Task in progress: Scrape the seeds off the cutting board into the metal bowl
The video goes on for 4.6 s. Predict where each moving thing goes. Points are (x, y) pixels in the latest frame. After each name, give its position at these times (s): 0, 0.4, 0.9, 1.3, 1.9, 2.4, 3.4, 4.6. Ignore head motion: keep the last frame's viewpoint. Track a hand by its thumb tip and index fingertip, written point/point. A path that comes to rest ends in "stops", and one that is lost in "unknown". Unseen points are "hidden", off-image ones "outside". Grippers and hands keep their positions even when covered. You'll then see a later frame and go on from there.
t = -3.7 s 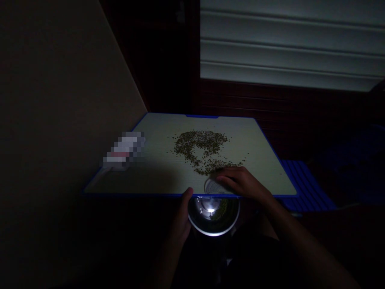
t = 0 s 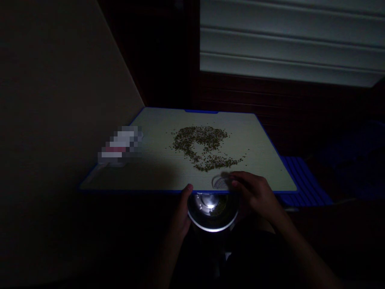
small clear plastic scoop: (222, 181) (225, 174) (251, 156) (257, 151) (246, 152) (248, 161) (240, 163) (237, 187)
right hand: (234, 183)/(227, 176) (241, 177)/(236, 170) (261, 160)/(258, 154) (266, 154)/(263, 148) (255, 154)/(251, 150) (260, 163)/(256, 160) (250, 168)/(248, 162) (247, 195)/(246, 187)

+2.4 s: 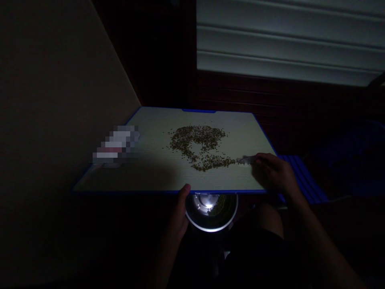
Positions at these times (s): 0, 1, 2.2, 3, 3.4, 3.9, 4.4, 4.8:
small clear plastic scoop: (246, 161) (238, 162) (235, 186) (211, 184) (208, 190) (235, 173) (224, 179) (218, 187)
left hand: (189, 184)/(191, 181) (189, 184)/(190, 180) (189, 183)/(195, 183) (190, 183)/(199, 184) (191, 184)/(200, 186) (189, 184)/(193, 182) (189, 184)/(193, 182) (190, 184)/(197, 187)
right hand: (257, 162)/(253, 159) (247, 167)/(245, 161) (245, 194)/(244, 187) (223, 186)/(216, 183) (223, 189)/(217, 188) (245, 180)/(242, 174) (237, 185)/(230, 179) (233, 193)/(225, 190)

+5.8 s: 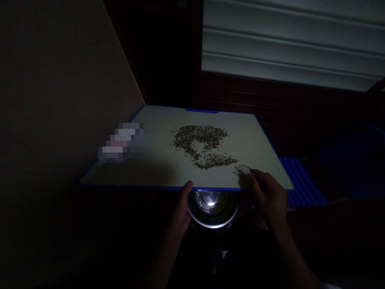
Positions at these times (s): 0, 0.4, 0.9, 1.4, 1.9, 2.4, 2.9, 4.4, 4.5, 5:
small clear plastic scoop: (244, 171) (234, 173) (223, 172) (223, 176) (232, 180) (229, 181) (229, 180) (227, 179) (229, 174) (228, 180)
right hand: (251, 178)/(250, 173) (239, 179)/(239, 175) (228, 180)/(227, 175) (240, 178)/(236, 175) (243, 179)/(238, 177) (240, 180)/(235, 179) (241, 181)/(237, 179) (241, 179)/(237, 177) (244, 176)/(239, 174) (239, 179)/(234, 177)

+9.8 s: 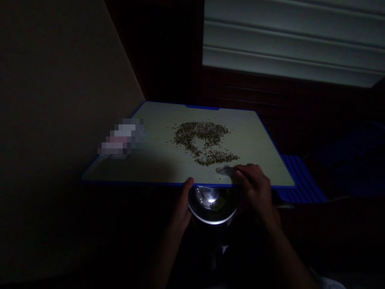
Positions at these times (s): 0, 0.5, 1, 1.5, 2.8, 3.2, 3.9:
small clear plastic scoop: (226, 171) (223, 178) (224, 168) (221, 180) (207, 154) (203, 160) (204, 167)
right hand: (238, 173)/(233, 170) (235, 179)/(231, 176) (236, 172)/(232, 168) (233, 181)/(229, 179) (215, 159)/(211, 155) (210, 167)/(208, 165) (216, 165)/(211, 164)

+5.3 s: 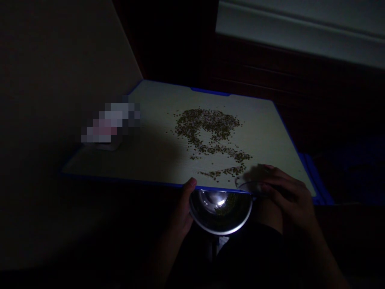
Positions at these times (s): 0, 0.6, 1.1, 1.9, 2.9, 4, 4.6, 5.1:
small clear plastic scoop: (246, 185) (251, 180) (244, 186) (249, 179) (243, 182) (236, 182) (229, 174) (226, 181)
right hand: (263, 189)/(259, 184) (265, 183)/(262, 179) (259, 189)/(256, 184) (260, 182)/(256, 177) (259, 185)/(254, 180) (248, 183)/(243, 182) (243, 175)/(237, 174) (238, 180)/(231, 178)

